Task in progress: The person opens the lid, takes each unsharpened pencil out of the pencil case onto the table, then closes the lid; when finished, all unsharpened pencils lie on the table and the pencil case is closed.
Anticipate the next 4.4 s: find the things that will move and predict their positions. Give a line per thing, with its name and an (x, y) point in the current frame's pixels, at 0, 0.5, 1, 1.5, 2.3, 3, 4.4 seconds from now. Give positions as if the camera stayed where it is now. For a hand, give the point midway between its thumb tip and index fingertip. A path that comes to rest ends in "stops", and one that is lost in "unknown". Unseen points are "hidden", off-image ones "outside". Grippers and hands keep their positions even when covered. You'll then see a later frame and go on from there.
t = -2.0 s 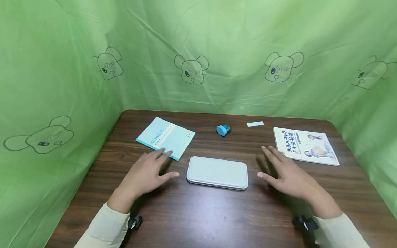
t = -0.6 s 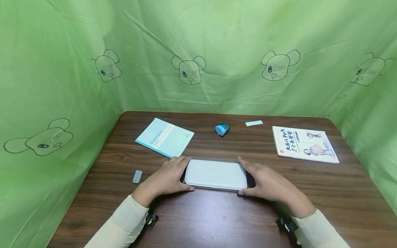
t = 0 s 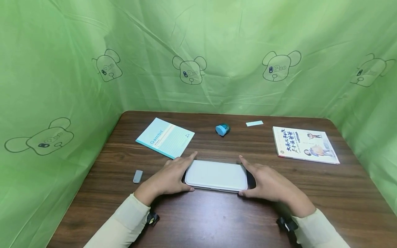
left hand: (195, 171) (195, 172) (195, 171) (197, 171) (196, 171) (193, 176) (196, 180)
right hand: (239, 174) (239, 176) (239, 178) (235, 178) (237, 176) (244, 160) (249, 138)

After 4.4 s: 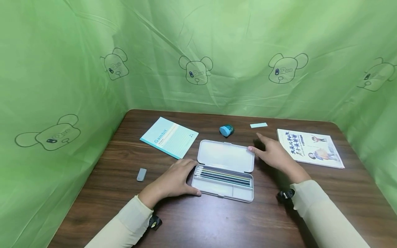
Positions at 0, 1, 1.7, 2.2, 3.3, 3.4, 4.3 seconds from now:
dark blue pencil: hidden hidden hidden (225, 178) (261, 164) (269, 162) (284, 171)
right hand: (253, 139) (257, 140) (244, 176) (242, 177) (281, 164) (289, 163) (302, 171)

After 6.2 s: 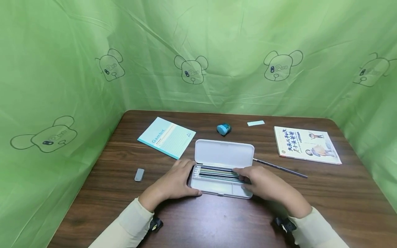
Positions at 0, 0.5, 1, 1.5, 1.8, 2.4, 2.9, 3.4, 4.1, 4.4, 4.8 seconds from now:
teal pencil: (221, 176) (222, 176) (223, 179) (239, 170) (269, 168) (284, 177) (285, 178) stops
right hand: (237, 180) (236, 179) (235, 178) (256, 169) (287, 170) (301, 179) (301, 181) (294, 177) (238, 174) stops

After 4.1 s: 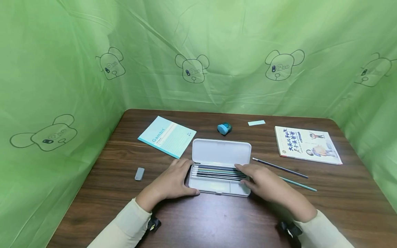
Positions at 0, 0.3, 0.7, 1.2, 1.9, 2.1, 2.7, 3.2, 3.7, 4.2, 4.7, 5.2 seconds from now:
teal pencil: hidden (219, 172) (219, 171) (218, 171) (224, 168) (237, 169) (282, 172) (285, 175) stops
right hand: (238, 174) (236, 174) (236, 172) (234, 173) (245, 164) (257, 164) (303, 169) (302, 171) (284, 167) (236, 170) (233, 173) (232, 173)

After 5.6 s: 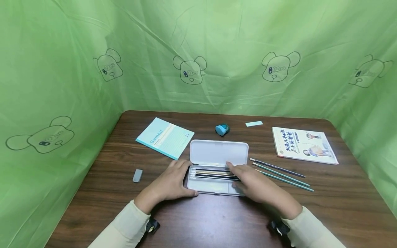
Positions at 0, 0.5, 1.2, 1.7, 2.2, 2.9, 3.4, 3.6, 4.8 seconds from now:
yellow pencil: (218, 174) (214, 175) (219, 179) (256, 179) (286, 191) (296, 200) stops
right hand: (229, 174) (228, 174) (231, 172) (273, 173) (300, 183) (292, 180) (240, 171) (235, 172) (231, 175)

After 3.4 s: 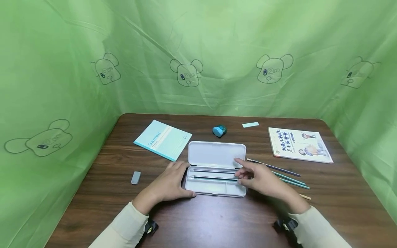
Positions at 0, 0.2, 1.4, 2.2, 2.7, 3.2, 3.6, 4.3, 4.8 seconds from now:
teal pencil: (217, 178) (217, 179) (217, 179) (238, 174) (278, 177) (279, 182) (288, 186) stops
right hand: (237, 171) (233, 172) (229, 175) (259, 169) (300, 174) (298, 179) (287, 175) (233, 174) (230, 177)

